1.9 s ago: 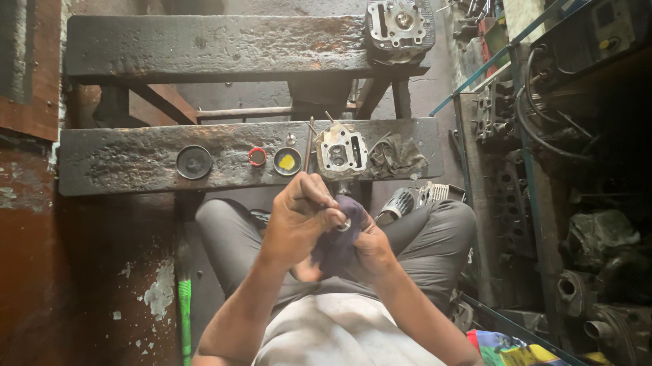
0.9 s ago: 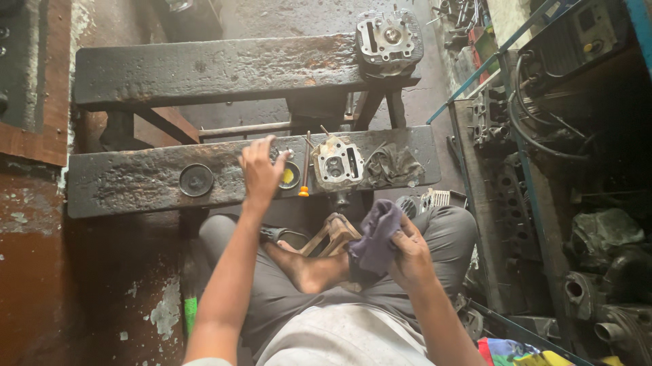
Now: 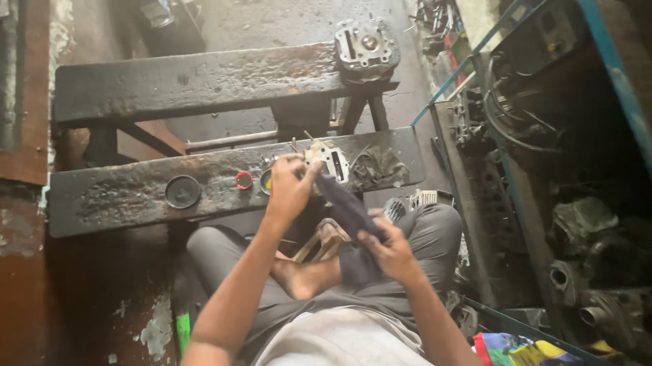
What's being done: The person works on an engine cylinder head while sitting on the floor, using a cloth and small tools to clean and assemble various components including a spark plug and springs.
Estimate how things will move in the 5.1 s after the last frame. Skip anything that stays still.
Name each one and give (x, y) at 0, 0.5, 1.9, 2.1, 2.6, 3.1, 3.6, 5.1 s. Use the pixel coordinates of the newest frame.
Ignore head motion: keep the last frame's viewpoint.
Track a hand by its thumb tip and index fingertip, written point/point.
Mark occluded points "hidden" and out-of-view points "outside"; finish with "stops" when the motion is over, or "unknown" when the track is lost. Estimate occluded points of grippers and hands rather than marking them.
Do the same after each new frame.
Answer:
purple cloth: (351, 219) (387, 240) (326, 207) (306, 212) (312, 194) (316, 183) (310, 192) (406, 93)
stained cylinder head with studs: (328, 163) (329, 162) (316, 169) (318, 166) (316, 161) (317, 163) (315, 163) (317, 171)
left hand: (314, 164)/(307, 171) (314, 127)/(313, 133) (303, 148)/(303, 144) stops
right hand: (360, 234)/(355, 225) (397, 225)/(387, 218) (322, 191)/(317, 193) (319, 192)/(320, 190) (315, 187)/(310, 188) (321, 190)/(323, 187) (320, 186)/(322, 190) (436, 88)/(430, 88)

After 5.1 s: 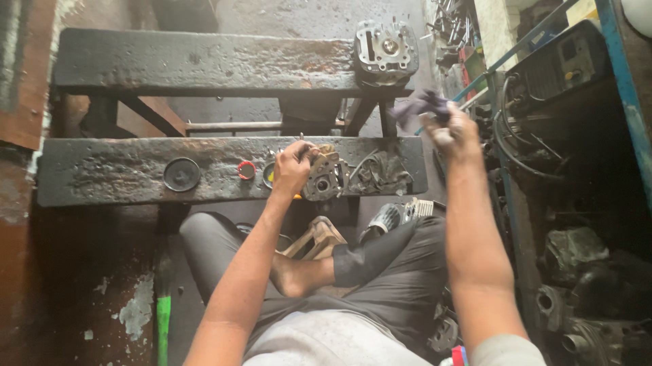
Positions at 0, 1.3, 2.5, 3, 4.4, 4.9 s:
purple cloth: (420, 108) (382, 115) stops
dirty gray rag: (383, 173) (343, 221) (331, 199) (319, 194) (324, 195) (317, 195)
left hand: (314, 150)/(314, 147) (315, 204)/(308, 196) (332, 152)/(318, 137) (332, 154)/(317, 140) stops
right hand: (448, 105)/(442, 105) (360, 220)/(346, 208) (324, 197)/(319, 194) (325, 193)/(319, 188) (323, 200)/(325, 199) (320, 191)/(318, 191)

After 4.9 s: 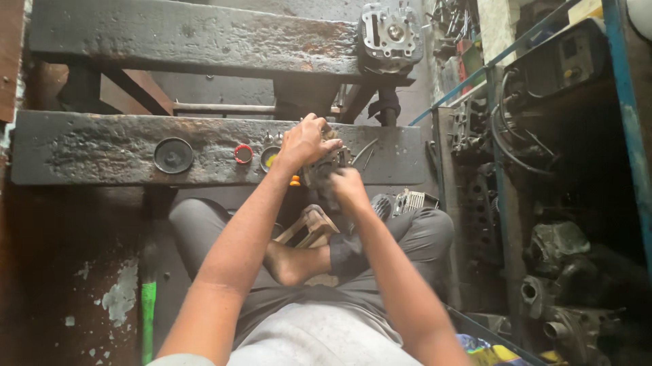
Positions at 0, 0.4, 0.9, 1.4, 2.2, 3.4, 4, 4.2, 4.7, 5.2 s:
dirty gray rag: (324, 185) (317, 183) (324, 219) (345, 216) hidden hidden hidden hidden hidden hidden
stained cylinder head with studs: (328, 159) (328, 157) (327, 165) (340, 168) (371, 320) (365, 318) (362, 314) (345, 303) (317, 289) (325, 291)
left hand: (341, 146)/(324, 132) (343, 146)/(327, 133) (329, 136)/(319, 125) (328, 145)/(328, 140) (275, 353)/(259, 313) outside outside outside/(348, 362) (214, 231)/(245, 225) (238, 195)/(273, 205)
right hand: (327, 181)/(324, 181) (322, 180)/(320, 181) (322, 208)/(324, 207) (359, 203)/(344, 194) (481, 357)/(448, 302) (415, 296)/(384, 247) (412, 312)/(370, 269) (395, 300)/(361, 270) (390, 336)/(383, 299) (387, 353)/(369, 349)

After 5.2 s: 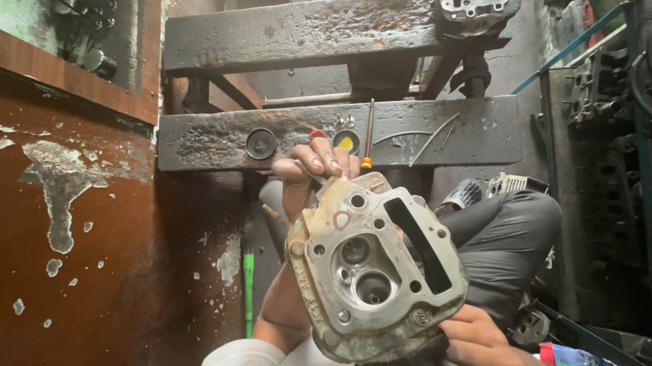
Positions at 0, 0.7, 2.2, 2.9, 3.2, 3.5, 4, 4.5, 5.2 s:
dirty gray rag: hidden (420, 336) (404, 209) (384, 199) (389, 197) (384, 185) (370, 194) (391, 209) (381, 209)
stained cylinder head with studs: (374, 266) (372, 216) (398, 140) stops
left hand: (288, 167)/(317, 176) (298, 144)/(318, 143) (391, 164)/(391, 154) (382, 181)/(376, 178) (370, 171)/(366, 169) (329, 155)/(343, 156) (338, 157)/(349, 154) (335, 158)/(330, 138) (374, 194)/(381, 186)
right hand: (447, 344)/(426, 337) (433, 323)/(433, 291) (414, 230)/(419, 198) (398, 217)/(399, 195) (419, 202)/(407, 202) (443, 189)/(426, 187) (395, 211)/(396, 192) (418, 194)/(411, 187) (402, 215)/(398, 197)

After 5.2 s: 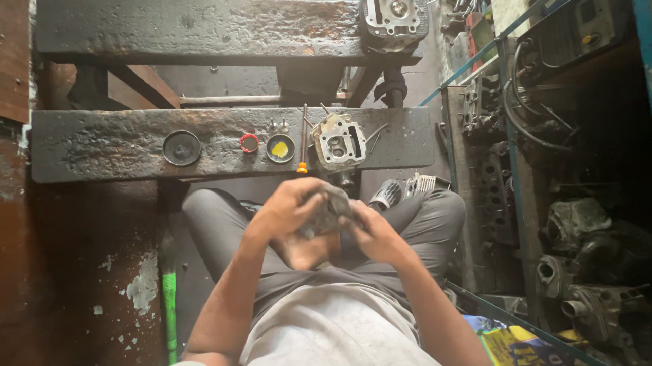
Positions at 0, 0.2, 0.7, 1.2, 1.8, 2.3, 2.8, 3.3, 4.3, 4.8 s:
dirty gray rag: (328, 211) (359, 188) (339, 158) (346, 161) (350, 159) (343, 184) (415, 145) stops
left hand: (322, 198)/(328, 189) (343, 188)/(340, 184) (349, 174)/(311, 130) (335, 168)/(309, 132) (338, 169)/(306, 132) (341, 209)/(350, 191) (267, 173)/(253, 157) (257, 169)/(246, 140) (265, 163)/(254, 131) (349, 169)/(336, 144)
right hand: (349, 216)/(345, 199) (377, 183)/(366, 171) (342, 156)/(349, 152) (347, 156)/(350, 153) (348, 140)/(339, 145) (339, 185)/(337, 170) (413, 138)/(422, 140) (431, 159)/(444, 150) (463, 185)/(469, 188) (461, 188)/(466, 191)

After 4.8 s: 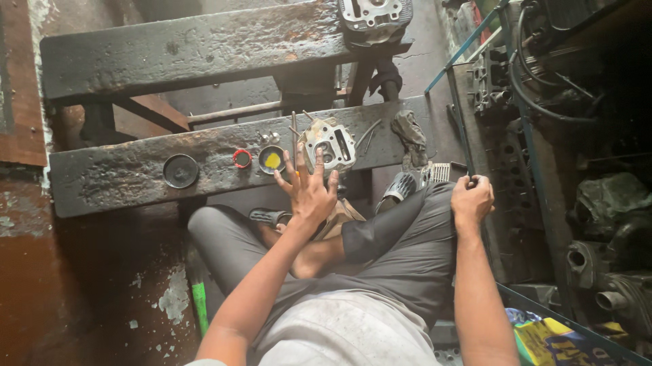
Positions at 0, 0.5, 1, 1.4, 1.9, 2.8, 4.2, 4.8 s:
left hand: (336, 174)/(320, 151) (341, 172)/(327, 149) (339, 171)/(319, 147) (311, 168)/(302, 154) (251, 178)/(238, 156) (284, 177)/(276, 152) (346, 181)/(338, 160) (265, 144)/(251, 133)

